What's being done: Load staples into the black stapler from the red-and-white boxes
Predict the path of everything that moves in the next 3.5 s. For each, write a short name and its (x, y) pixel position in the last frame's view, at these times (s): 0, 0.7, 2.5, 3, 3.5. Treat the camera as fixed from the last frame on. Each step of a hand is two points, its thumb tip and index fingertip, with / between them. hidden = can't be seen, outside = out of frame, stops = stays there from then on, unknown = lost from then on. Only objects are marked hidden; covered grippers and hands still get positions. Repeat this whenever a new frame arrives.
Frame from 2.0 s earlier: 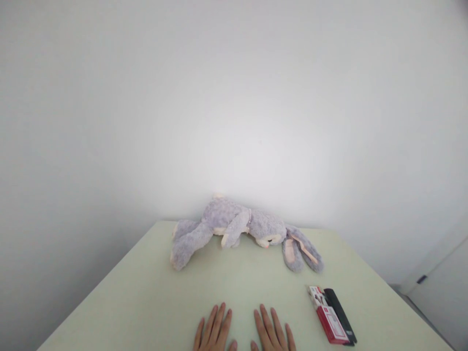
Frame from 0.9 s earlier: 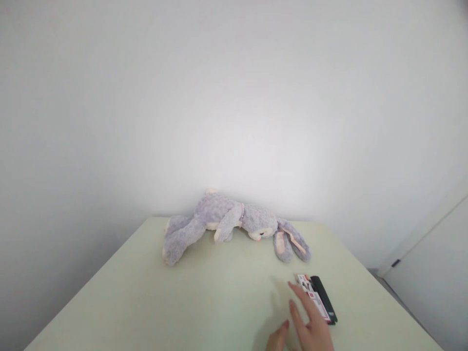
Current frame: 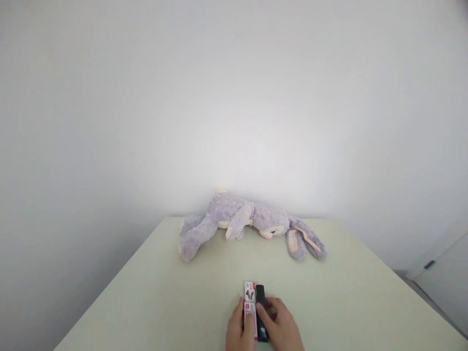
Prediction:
black stapler: (262, 312) (274, 314) (257, 314) (266, 315) (266, 313)
red-and-white labelled box: (249, 316) hidden (202, 312) stops
left hand: (249, 313)/(243, 300) (221, 290)/(220, 275) unknown
right hand: (260, 304)/(261, 305) (270, 302)/(278, 315) (278, 300)/(274, 294) unknown

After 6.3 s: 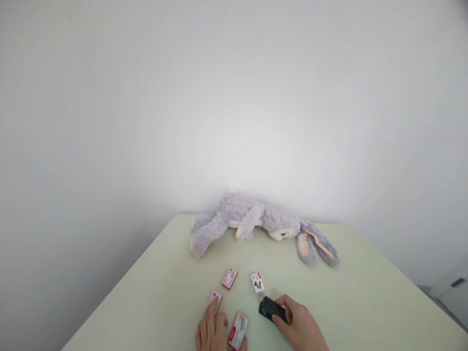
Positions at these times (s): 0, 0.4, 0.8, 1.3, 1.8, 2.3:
black stapler: (273, 311) (276, 313) (283, 313) (289, 313) (239, 306) (199, 298)
small white box with black picture: (257, 283) (257, 283) (257, 283) (259, 279) (231, 288) (196, 277)
red-and-white staple box with grey picture: (238, 331) (225, 310) (249, 310) (263, 303) hidden hidden
red-and-white labelled box: (230, 278) (230, 278) (241, 281) (247, 279) (221, 290) (189, 277)
left hand: (233, 337)/(227, 320) (222, 320)/(220, 286) (246, 322)/(245, 285) (263, 304)/(259, 280) (230, 310)/(230, 294) (191, 287)/(197, 281)
right hand: (278, 317)/(275, 312) (281, 320)/(278, 314) (287, 318)/(286, 316) (285, 302)/(286, 306) (236, 296)/(238, 302) (199, 291)/(199, 291)

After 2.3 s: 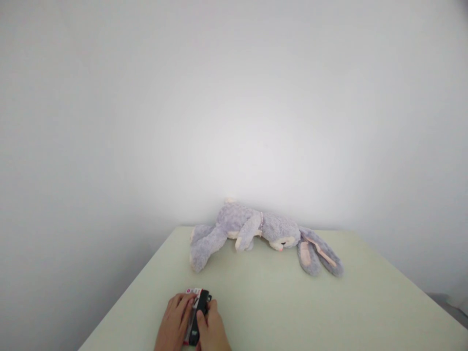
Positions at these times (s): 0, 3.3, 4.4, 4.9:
left hand: (191, 304)/(197, 296) (253, 338)/(250, 310) (256, 340)/(253, 310) outside/(256, 329)
right hand: (199, 307)/(198, 308) (280, 337)/(276, 311) (277, 342)/(277, 312) (202, 317)/(220, 287)

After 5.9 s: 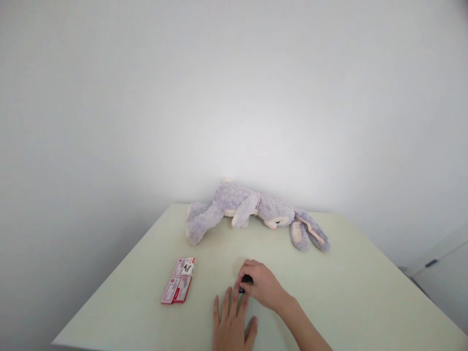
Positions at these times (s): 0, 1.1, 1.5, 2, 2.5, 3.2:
black stapler: (245, 283) (267, 285) stops
red-and-white staple box with grey picture: (182, 289) (224, 304) (258, 319) (266, 315) (261, 315) (266, 316)
left hand: (252, 319)/(250, 292) (217, 320)/(223, 311) (252, 335)/(257, 323) (249, 327)/(253, 299) (249, 330)/(254, 301) (242, 301)/(247, 297)
right hand: (247, 286)/(241, 281) (270, 318)/(267, 310) (264, 312)/(267, 326) (278, 309)/(274, 309) (273, 309)/(267, 309) (271, 326)/(263, 302)

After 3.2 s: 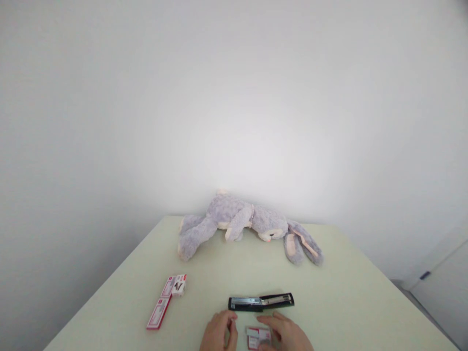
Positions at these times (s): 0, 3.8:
red-and-white staple box with grey picture: (258, 337) (242, 332)
red-and-white labelled box: (157, 313) (196, 330)
left hand: (234, 320)/(240, 316) outside/(201, 312)

